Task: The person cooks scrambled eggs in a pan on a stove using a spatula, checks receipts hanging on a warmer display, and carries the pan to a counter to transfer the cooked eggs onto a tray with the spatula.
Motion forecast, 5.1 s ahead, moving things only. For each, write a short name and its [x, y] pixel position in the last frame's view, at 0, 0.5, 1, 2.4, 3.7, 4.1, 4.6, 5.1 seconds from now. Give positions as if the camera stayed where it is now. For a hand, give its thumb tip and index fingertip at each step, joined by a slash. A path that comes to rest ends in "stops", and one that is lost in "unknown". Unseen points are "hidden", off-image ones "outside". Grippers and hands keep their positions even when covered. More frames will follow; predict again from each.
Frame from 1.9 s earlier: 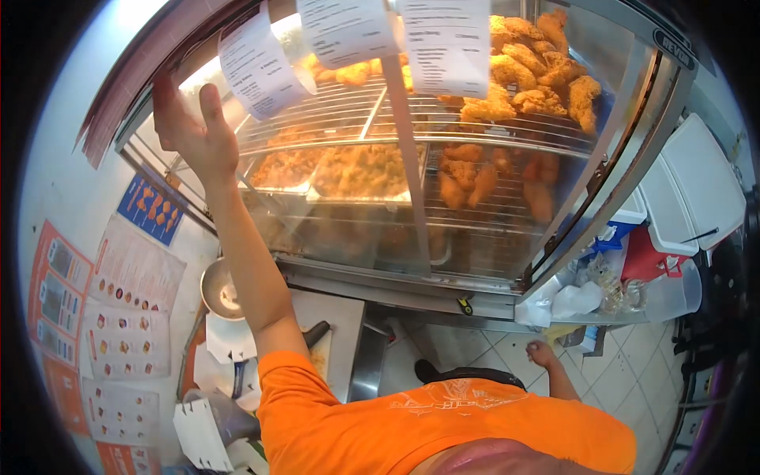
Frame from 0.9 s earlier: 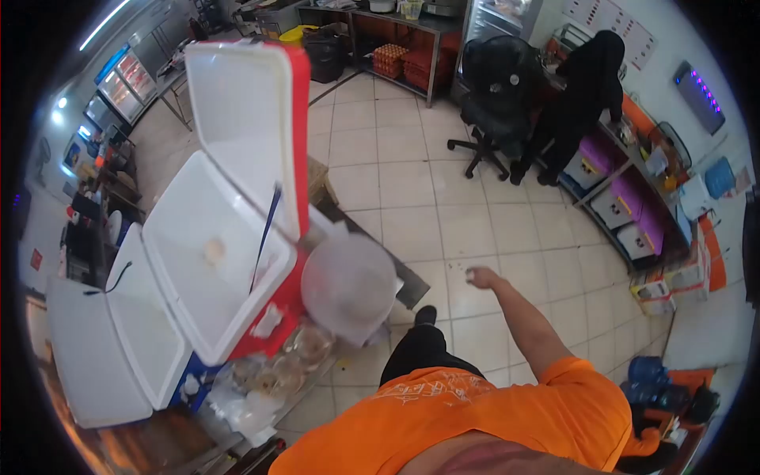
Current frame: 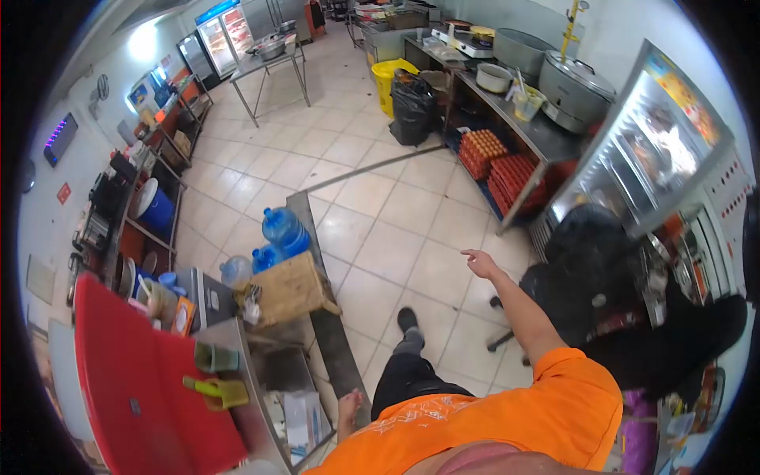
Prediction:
grey slotted spatula: hidden hidden hidden [481, 26] [479, 23] [487, 25] [504, 37] [482, 24]
left hand: [354, 386]/[359, 389] [358, 211]/[360, 215] [371, 96]/[372, 101] [467, 32]/[468, 35] [468, 51]/[469, 56] [462, 53]/[461, 54] [468, 33]/[470, 36] [468, 33]/[470, 36]
right hand: [465, 255]/[464, 257] [494, 239]/[493, 242] [457, 42]/[458, 41] [486, 25]/[488, 27] [484, 21]/[487, 23] [492, 21]/[495, 23] [506, 36]/[509, 38] [487, 22]/[489, 24]

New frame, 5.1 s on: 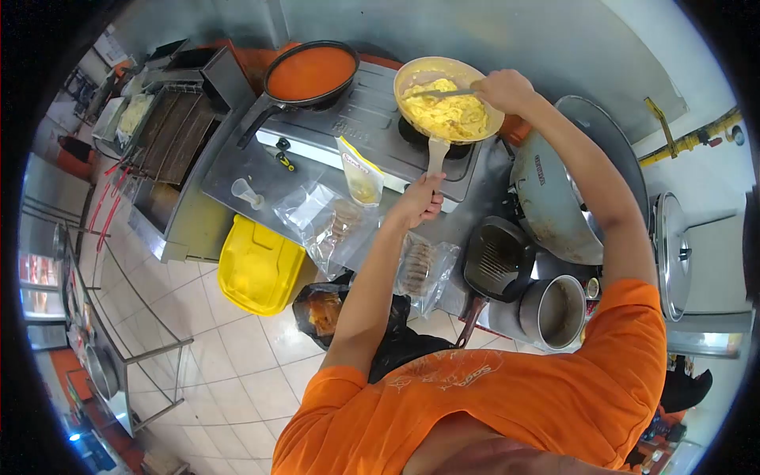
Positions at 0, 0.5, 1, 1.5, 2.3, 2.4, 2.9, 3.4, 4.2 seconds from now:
beige frying pan: [449, 101] [444, 102] [444, 103] [445, 103] [448, 99] [447, 101] [447, 103] [450, 103] [483, 169]
grey slotted spatula: [457, 93] [463, 110] [466, 120] [487, 102] [455, 99] [463, 101] [456, 130] [485, 109] [494, 129]
scrambled eggs: [446, 108] [439, 103] [438, 103] [439, 104] [442, 103] [440, 106] [438, 101] [442, 102] [473, 168]
left hand: [439, 173]/[444, 175] [439, 172]/[444, 173] [444, 172]/[446, 173] [443, 170]/[443, 176] [447, 169]/[444, 173] [446, 162]/[446, 169] [448, 155]/[449, 170] [450, 158]/[451, 172] [449, 252]/[434, 261]
right hand: [482, 90]/[484, 90] [492, 106]/[492, 108] [497, 115]/[497, 112] [506, 87]/[508, 86] [480, 79]/[484, 74] [490, 91]/[494, 87] [476, 120]/[478, 117] [503, 98]/[503, 96] [530, 132]/[529, 132]

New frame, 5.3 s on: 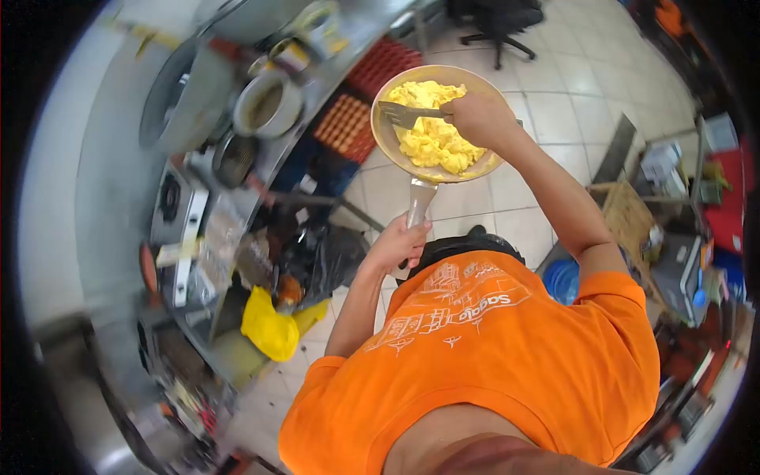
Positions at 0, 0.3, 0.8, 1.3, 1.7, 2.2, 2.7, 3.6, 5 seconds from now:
beige frying pan: [439, 123] [565, 73] [637, 33] [675, 42] [687, 59] hidden hidden hidden hidden
grey slotted spatula: [422, 113] [560, 53] [652, 31] hidden hidden hidden hidden hidden hidden
scrambled eggs: [436, 129] [557, 74] [634, 31] [675, 42] [687, 59] hidden hidden hidden hidden
left hand: [433, 224]/[423, 229] [542, 132]/[533, 135] [615, 41]/[609, 39] [655, 35]/[652, 33] [666, 40]/[663, 36] [700, 67]/[697, 61] unknown
right hand: [451, 118]/[449, 114] [570, 77]/[570, 80] [658, 52]/[659, 58] [691, 64]/[691, 68] [698, 85]/[696, 89] [719, 109]/[716, 112] unknown

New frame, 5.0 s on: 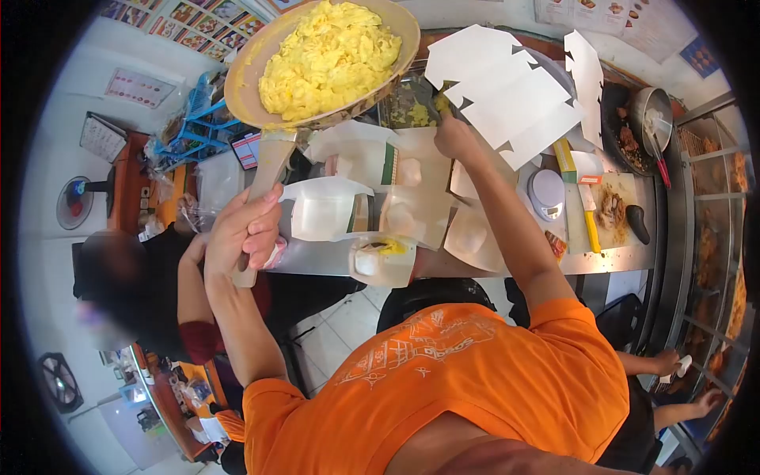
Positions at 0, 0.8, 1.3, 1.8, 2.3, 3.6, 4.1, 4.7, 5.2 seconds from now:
beige frying pan: [323, 64] [324, 56] [322, 69] [346, 59] [356, 59] [327, 102] [325, 109] [318, 98] [335, 66]
grey slotted spatula: [438, 104] [506, 115] [504, 117] [470, 120] [461, 140] [446, 144] [427, 123] [432, 76] [434, 40]
scrambled eggs: [329, 58] [332, 53] [332, 63] [346, 60] [359, 57] [337, 94] [336, 96] [327, 91] [336, 68]
flat white unfolded cardboard box: [503, 93] [520, 77] [520, 83] [509, 90] [509, 90] [521, 80] [561, 82] stops
small black scoop: hidden [429, 89] [429, 89] [429, 89] [429, 89] [429, 89] [429, 89] [436, 72] [447, 68]
left hand: [270, 184]/[279, 188] [286, 158]/[294, 163] [289, 163]/[295, 167] [295, 142]/[278, 158] [279, 181]/[290, 183] [272, 221]/[277, 222] [275, 224]/[282, 228] [265, 232]/[275, 230] [269, 167]/[270, 174]
right hand: [443, 130]/[443, 119] [517, 134]/[521, 115] [517, 131]/[523, 120] [464, 104]/[463, 104] [460, 158]/[460, 159] [568, 121]/[580, 116] [438, 114]/[447, 105] [435, 97]/[442, 92] [436, 78]/[451, 76]

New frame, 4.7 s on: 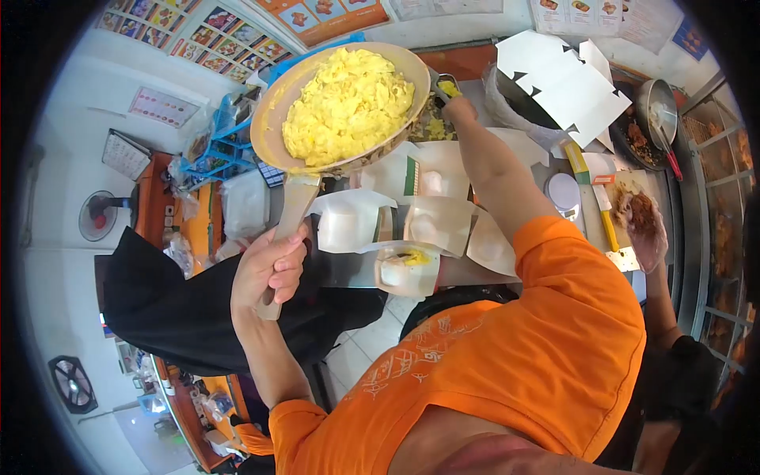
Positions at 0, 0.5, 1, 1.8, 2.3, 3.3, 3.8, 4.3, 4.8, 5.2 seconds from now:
beige frying pan: [340, 108] [353, 81] [416, 66] [421, 78] [417, 78] [394, 38] [392, 40] [524, 246] [525, 322] [514, 314]
grey slotted spatula: [441, 87] [440, 55] [499, 34] [500, 70] [486, 87] [455, 76] [606, 131] [542, 421] [525, 395] [526, 366]
scrambled eggs: [347, 104] [353, 87] [400, 76] [415, 92] [439, 119] stops
small black scoop: [446, 87] [456, 81] [505, 66] [503, 109] [495, 123] [448, 105] [455, 122] stops
left hand: [295, 229]/[303, 227] [298, 170]/[299, 177] [344, 102]/[324, 108] [372, 105]/[365, 107] [363, 102]/[354, 107] [307, 82]/[299, 87] [282, 191]/[292, 186] [376, 306]/[384, 295] [423, 364]/[423, 352] [433, 384]/[433, 374]
right hand: [448, 111]/[454, 105] [447, 92]/[460, 88] [510, 82]/[514, 91] [514, 125]/[515, 128] [495, 126]/[498, 126] [457, 109]/[468, 116] [574, 161]/[569, 160] [545, 377]/[562, 367] [517, 409]/[531, 397] [514, 411]/[523, 404]

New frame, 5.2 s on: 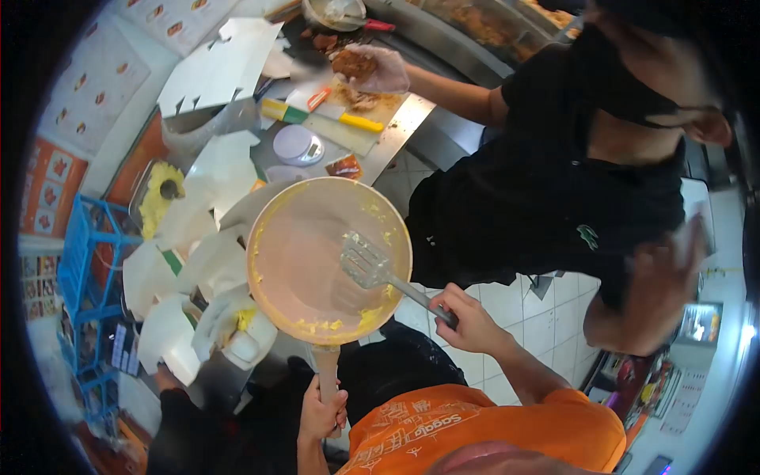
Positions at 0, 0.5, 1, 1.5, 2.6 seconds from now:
beige frying pan: [329, 260] [347, 285] [379, 353] [446, 410] [609, 344]
grey slotted spatula: [392, 280] [404, 292] [466, 356] [495, 411] [615, 373]
left hand: [345, 389]/[336, 382] [391, 413]/[381, 406] [421, 474]/[411, 467] outside/[448, 473] [572, 415]/[569, 410]
right hand: [441, 321]/[436, 308] [464, 320]/[452, 308] [518, 378]/[507, 366] [528, 417]/[527, 405] [609, 405]/[612, 390]

